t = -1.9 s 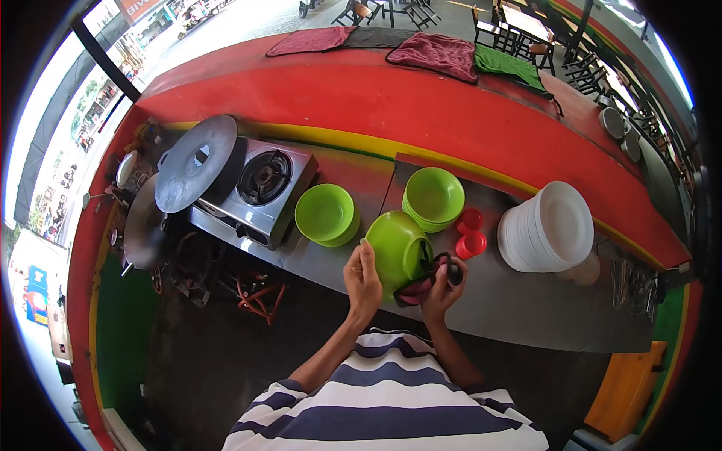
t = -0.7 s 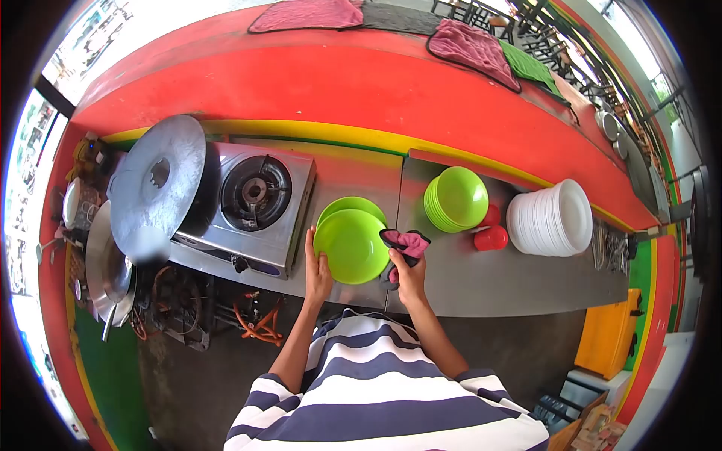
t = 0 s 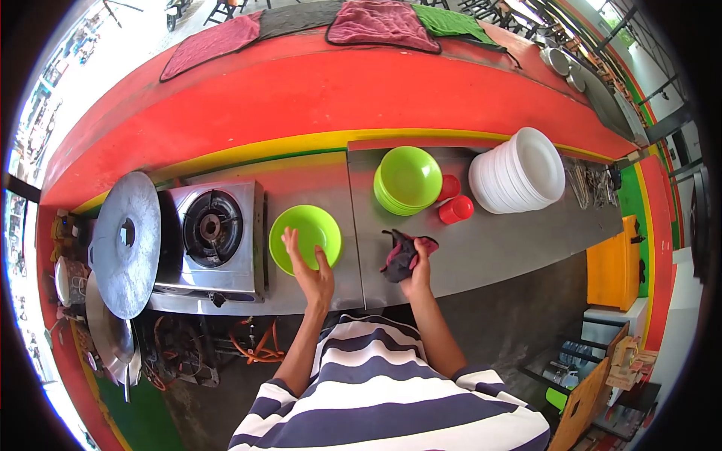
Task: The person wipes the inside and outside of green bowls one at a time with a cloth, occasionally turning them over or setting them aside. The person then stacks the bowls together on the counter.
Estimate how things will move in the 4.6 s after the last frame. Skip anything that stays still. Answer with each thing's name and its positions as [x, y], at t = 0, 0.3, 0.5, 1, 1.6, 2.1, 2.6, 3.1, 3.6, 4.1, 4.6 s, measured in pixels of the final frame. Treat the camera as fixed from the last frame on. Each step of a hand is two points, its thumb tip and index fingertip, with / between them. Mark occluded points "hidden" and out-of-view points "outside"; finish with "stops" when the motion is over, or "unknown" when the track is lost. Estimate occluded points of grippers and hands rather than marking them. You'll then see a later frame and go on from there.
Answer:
green plastic bowl: [411, 176] [411, 176] [411, 176] [409, 176] [435, 212] [412, 271] [398, 279] [374, 292] [360, 296] stops
pink and black cloth: [404, 255] [443, 231] [456, 219] [477, 211] [434, 207] [399, 267] [383, 305] [369, 321] [375, 324] [371, 326] [370, 329]
left hand: [317, 247]/[296, 229] [383, 202]/[361, 192] [407, 186]/[373, 177] [395, 183]/[382, 167] [428, 214]/[422, 192] [382, 282]/[376, 261] [369, 300]/[370, 279] [346, 324]/[347, 306] [329, 312]/[318, 285] [346, 333]/[330, 284] [348, 325]/[330, 280]
right hand: [416, 241]/[404, 239] [456, 217]/[450, 216] [460, 210]/[458, 208] [484, 199]/[475, 197] [432, 226]/[438, 197] [402, 271]/[399, 250] [378, 328]/[371, 298] [374, 335]/[367, 312] [382, 330]/[370, 322] [378, 331]/[362, 323] [378, 335]/[363, 323]

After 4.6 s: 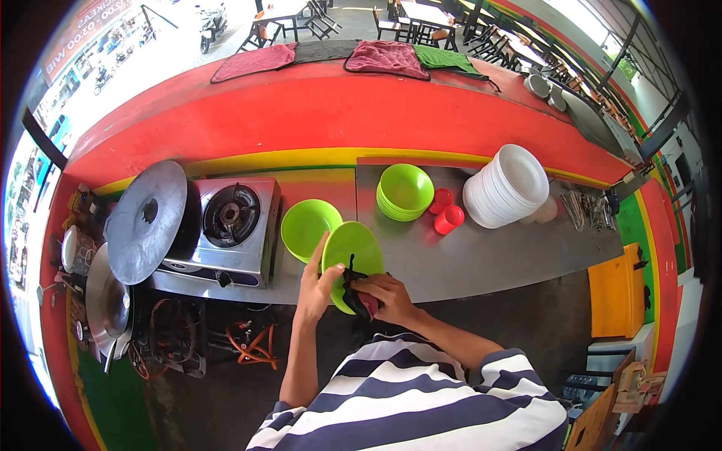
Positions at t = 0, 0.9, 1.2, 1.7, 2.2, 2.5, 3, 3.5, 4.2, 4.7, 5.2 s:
green plastic bowl: [352, 263] [358, 265] [360, 263] [356, 264] [364, 260] [372, 247] [397, 254] [406, 239] [428, 254] [365, 210] [353, 236]
pink and black cloth: [361, 295] [364, 300] [360, 305] [357, 304] [363, 297] [401, 279] [442, 230] [440, 210] [446, 216] [400, 218] [372, 212]
left hand: [341, 267]/[330, 234] [347, 265]/[337, 244] [346, 265]/[340, 242] [344, 264]/[338, 242] [352, 260]/[349, 239] [319, 234]/[335, 239] [367, 227]/[383, 233] [385, 212]/[402, 230] [414, 216]/[421, 233] [347, 216]/[368, 215] [341, 222]/[339, 243]
right hand: [368, 305]/[355, 285] [366, 310]/[356, 287] [363, 315]/[352, 290] [362, 313]/[348, 291] [369, 309]/[357, 284] [388, 285]/[387, 266] [432, 227]/[428, 216] [436, 209]/[430, 202] [446, 224]/[435, 200] [394, 237]/[399, 208] [370, 204]/[365, 199]

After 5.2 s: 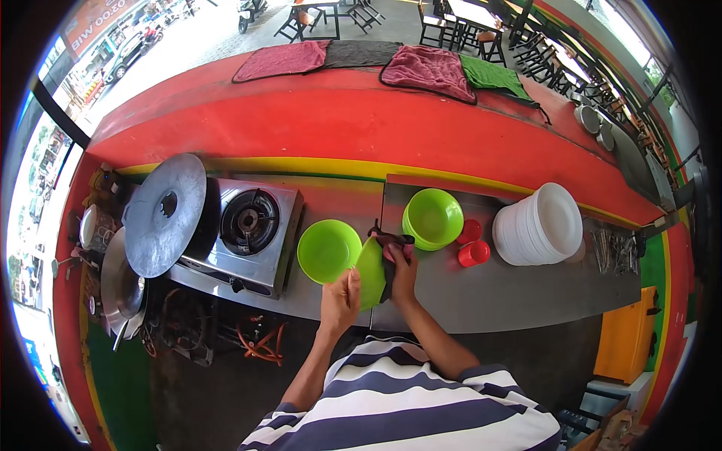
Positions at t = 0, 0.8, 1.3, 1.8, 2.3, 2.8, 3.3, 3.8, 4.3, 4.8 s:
green plastic bowl: [369, 274] [332, 266] [331, 251] stops
green plastic bowl: [434, 215] [434, 215] [434, 215] [434, 215] [434, 216] [443, 209] [453, 228] [437, 241] [436, 240] [418, 234]
pink and black cloth: [393, 254] [374, 262] [378, 270] [445, 265] [466, 255] [484, 208] [434, 253] [436, 235] [412, 270] [403, 284]
left hand: [355, 271]/[351, 290] [329, 296]/[321, 288] [340, 289]/[335, 278] [405, 245]/[397, 235] [419, 225]/[399, 209] [428, 207]/[418, 193] [437, 225]/[427, 213] [426, 224]/[415, 215] [418, 223]/[408, 214] [404, 239]/[399, 209]
right hand: [391, 246]/[387, 238] [362, 259]/[366, 254] [370, 268]/[375, 263] [449, 257]/[449, 254] [469, 251]/[466, 245] [480, 223]/[486, 201] [433, 281]/[430, 241] [439, 260]/[437, 225] [411, 288]/[409, 248] [401, 285]/[401, 261]

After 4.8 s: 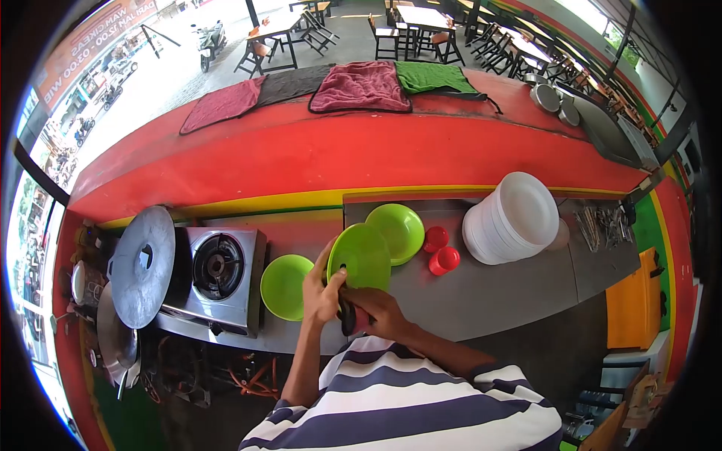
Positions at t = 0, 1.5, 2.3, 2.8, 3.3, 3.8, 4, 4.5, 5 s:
green plastic bowl: [360, 263] [355, 266] [350, 263] [369, 290] [365, 292] [373, 281] [375, 287] [355, 267] [345, 241]
pink and black cloth: [354, 315] [365, 304] [369, 292] [408, 273] [388, 271] [410, 276] [414, 270] [402, 268] [367, 269]
left hand: [343, 272]/[336, 240] [341, 277]/[335, 250] [329, 259]/[336, 253] [332, 266]/[351, 279] [333, 265]/[348, 279] [336, 271]/[360, 278] [338, 271]/[359, 282] [306, 254]/[331, 257] [324, 249]/[342, 263]
right hand: [355, 315]/[346, 293] [363, 310]/[353, 291] [362, 297]/[358, 276] [400, 267]/[398, 258] [387, 265]/[383, 250] [406, 251]/[396, 246] [407, 258]/[400, 245] [403, 263]/[393, 247] [361, 273]/[367, 240]

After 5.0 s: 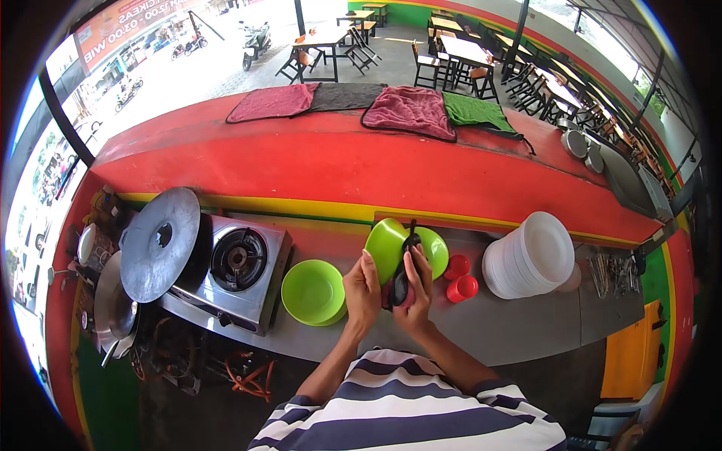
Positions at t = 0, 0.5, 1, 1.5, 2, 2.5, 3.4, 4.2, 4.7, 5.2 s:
green plastic bowl: [386, 250] [382, 303] [320, 306] [313, 297] [313, 291] stops
green plastic bowl: [430, 250] [430, 250] [430, 250] [430, 250] [430, 250] [430, 250] [415, 258] [418, 287] [417, 306] [408, 324]
pink and black cloth: [403, 280] [409, 292] [363, 293] [350, 291] [394, 290] [436, 285] [443, 289] [395, 299] [400, 334] [395, 342]
left hand: [366, 255]/[378, 271] [364, 306]/[349, 319] [292, 310]/[296, 296] [288, 307]/[278, 301] [286, 290]/[267, 282] [394, 263]/[380, 249] [395, 256]/[392, 237] [388, 279]/[390, 264] [394, 293]/[397, 279] [394, 312]/[394, 300]
right hand: [395, 284]/[409, 252] [405, 262]/[385, 272] [354, 295]/[353, 280] [340, 292]/[341, 275] [389, 286]/[393, 282] [435, 277]/[446, 267] [452, 279]/[456, 274] [392, 314]/[396, 282] [408, 348]/[394, 324] [385, 352]/[388, 323]

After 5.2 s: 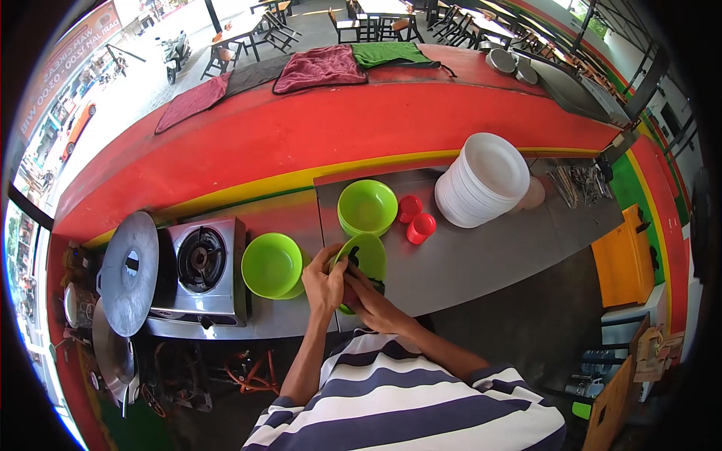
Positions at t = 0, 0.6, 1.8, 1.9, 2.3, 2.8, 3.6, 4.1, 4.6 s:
green plastic bowl: [361, 266] [353, 265] [399, 276] [409, 268] [469, 258] [488, 273] [492, 269] [490, 267] [489, 260]
pink and black cloth: [355, 288] [361, 297] [398, 280] [414, 287] [464, 298] [489, 298] [488, 300] [481, 296] [485, 289]
left hand: [342, 257]/[341, 245] [326, 258]/[327, 245] [384, 270]/[373, 257] [390, 263]/[383, 254] [446, 259]/[435, 254] [467, 287]/[452, 275] [476, 285]/[450, 269] [479, 278]/[448, 264] [478, 273]/[449, 263]
right hand: [350, 301]/[341, 270] [365, 319]/[350, 290] [406, 302]/[389, 273] [425, 312]/[405, 282] [458, 317]/[452, 283] [490, 316]/[485, 299] [487, 319]/[483, 301] [479, 313]/[477, 297] [483, 309]/[479, 291]

